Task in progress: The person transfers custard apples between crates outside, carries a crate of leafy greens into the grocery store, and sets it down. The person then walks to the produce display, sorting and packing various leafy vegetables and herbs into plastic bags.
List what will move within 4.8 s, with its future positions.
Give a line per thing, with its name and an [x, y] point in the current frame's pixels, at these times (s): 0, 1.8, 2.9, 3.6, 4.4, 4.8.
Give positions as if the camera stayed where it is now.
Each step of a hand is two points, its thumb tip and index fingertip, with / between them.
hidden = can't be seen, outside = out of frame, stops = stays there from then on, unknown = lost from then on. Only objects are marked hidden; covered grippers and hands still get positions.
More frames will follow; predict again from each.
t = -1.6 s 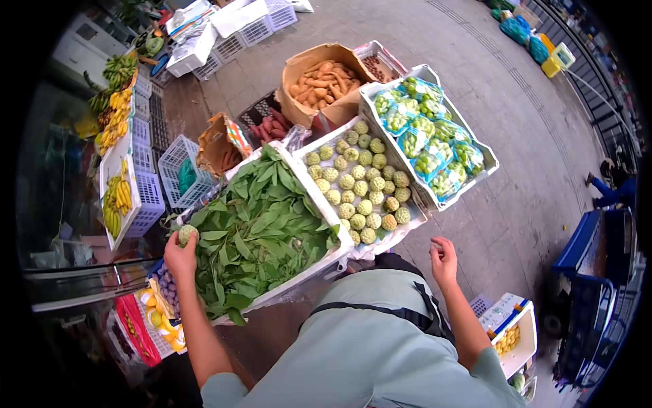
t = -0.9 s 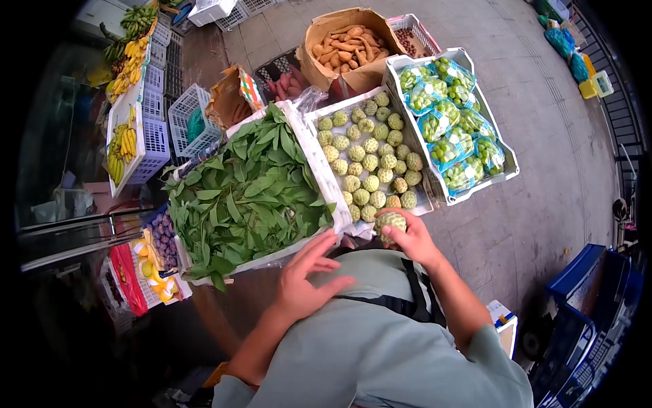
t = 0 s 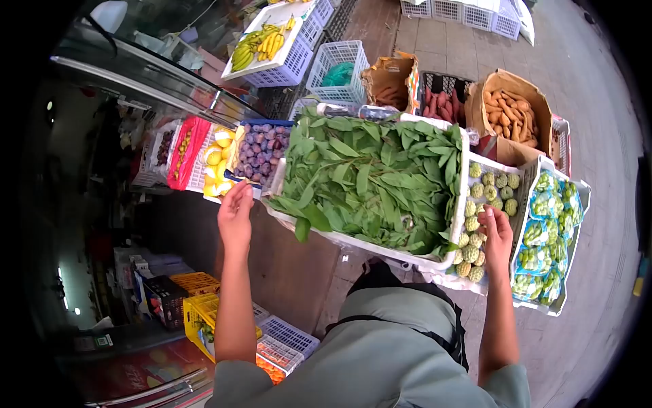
white crate of green leaves lined with newspaper: [371, 184] hidden [400, 285] [341, 333] [246, 331] [217, 306]

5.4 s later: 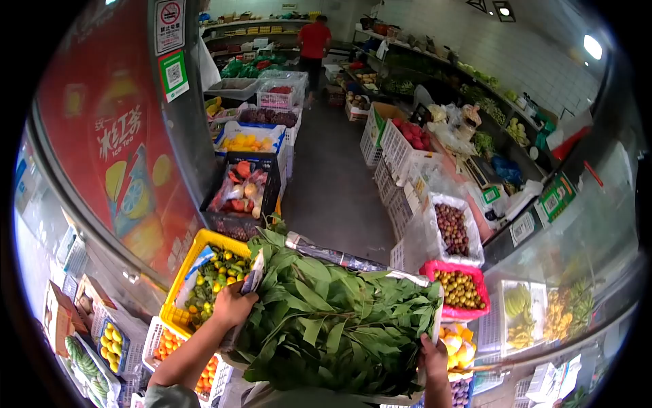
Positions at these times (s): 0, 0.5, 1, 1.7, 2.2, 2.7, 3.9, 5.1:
white crate of green leaves lined with newspaper: [338, 320] [367, 209] [369, 134] [362, 87] [349, 72] [336, 58] [275, 50] [217, 54]
left hand: [254, 298]/[246, 292] [305, 183]/[298, 185] [321, 120]/[314, 124] [334, 76]/[330, 79] [326, 65]/[322, 68] [317, 55]/[314, 57] [265, 52]/[264, 55] [204, 60]/[202, 62]
right hand: [425, 334]/[426, 344] [438, 234]/[438, 242] [420, 145]/[421, 153] [398, 98]/[399, 103] [379, 76]/[380, 79] [361, 59]/[362, 63] [286, 45]/[287, 47] [226, 47]/[226, 49]

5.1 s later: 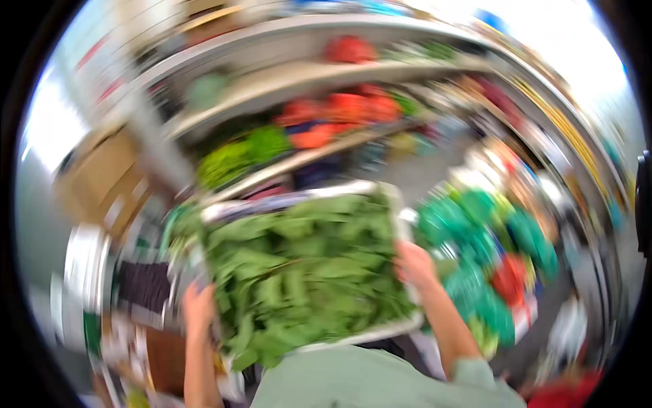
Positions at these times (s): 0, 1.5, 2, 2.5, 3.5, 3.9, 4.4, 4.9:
white crate of green leaves lined with newspaper: [306, 273] outside [572, 396] [598, 357] [617, 272] [614, 242] [604, 212] [595, 201]
left hand: [206, 290]/[205, 288] [510, 369]/[507, 361] [561, 370]/[559, 367] [587, 333]/[585, 331] [608, 254]/[606, 252] [601, 233]/[599, 233] [597, 204]/[595, 204] [593, 205]/[592, 207]
right hand: [398, 238]/[392, 247] outside unknown

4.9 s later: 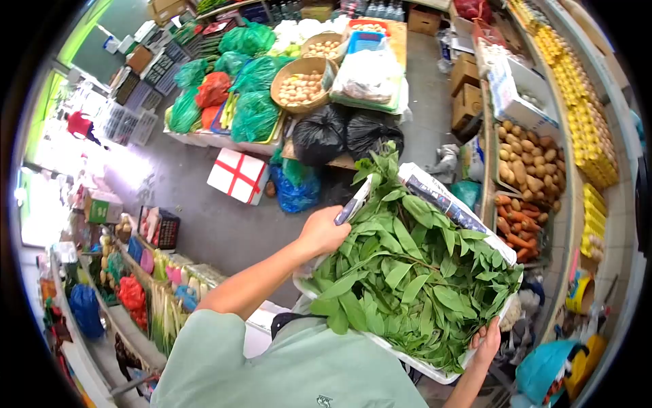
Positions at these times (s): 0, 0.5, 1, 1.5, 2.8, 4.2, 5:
white crate of green leaves lined with newspaper: [413, 271] [407, 254] [400, 236] [434, 238] [431, 231] stops
left hand: [345, 224]/[339, 223] [334, 247]/[332, 244] [360, 231]/[359, 229] [410, 229]/[406, 227] [277, 284]/[280, 286] [173, 260]/[177, 263] [134, 207]/[137, 208]
right hand: [499, 318]/[488, 321] [450, 280]/[452, 274] [435, 244]/[432, 250] [468, 254]/[473, 262] [381, 244]/[387, 253] [178, 179]/[185, 178] [178, 197]/[185, 197]

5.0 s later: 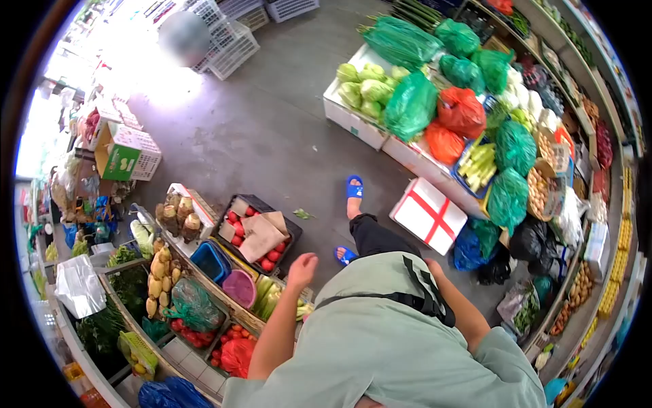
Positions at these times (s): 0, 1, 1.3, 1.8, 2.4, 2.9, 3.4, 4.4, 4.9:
left hand: [315, 258]/[313, 254] [233, 185]/[234, 189] [182, 141]/[184, 145] [177, 171]/[181, 177] [144, 118]/[147, 122] [116, 122]/[117, 124] [119, 98]/[120, 100] unknown
right hand: [416, 264]/[418, 262] [347, 159]/[355, 163] [281, 92]/[285, 94] [199, 66]/[202, 67] [157, 42]/[158, 29] [137, 49]/[138, 42] [135, 45]/[138, 44] unknown

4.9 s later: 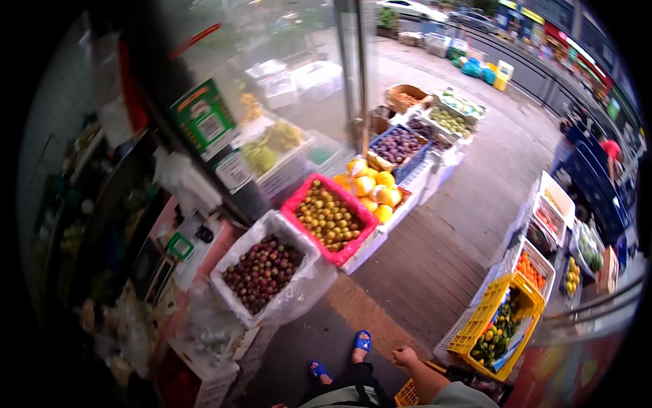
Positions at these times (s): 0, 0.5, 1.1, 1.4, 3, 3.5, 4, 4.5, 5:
left hand: [289, 407]/[286, 405] outside outside outside outside unknown
right hand: [390, 353]/[391, 354] [384, 347]/[387, 344] [303, 401]/[303, 397] [268, 397]/[271, 393] unknown

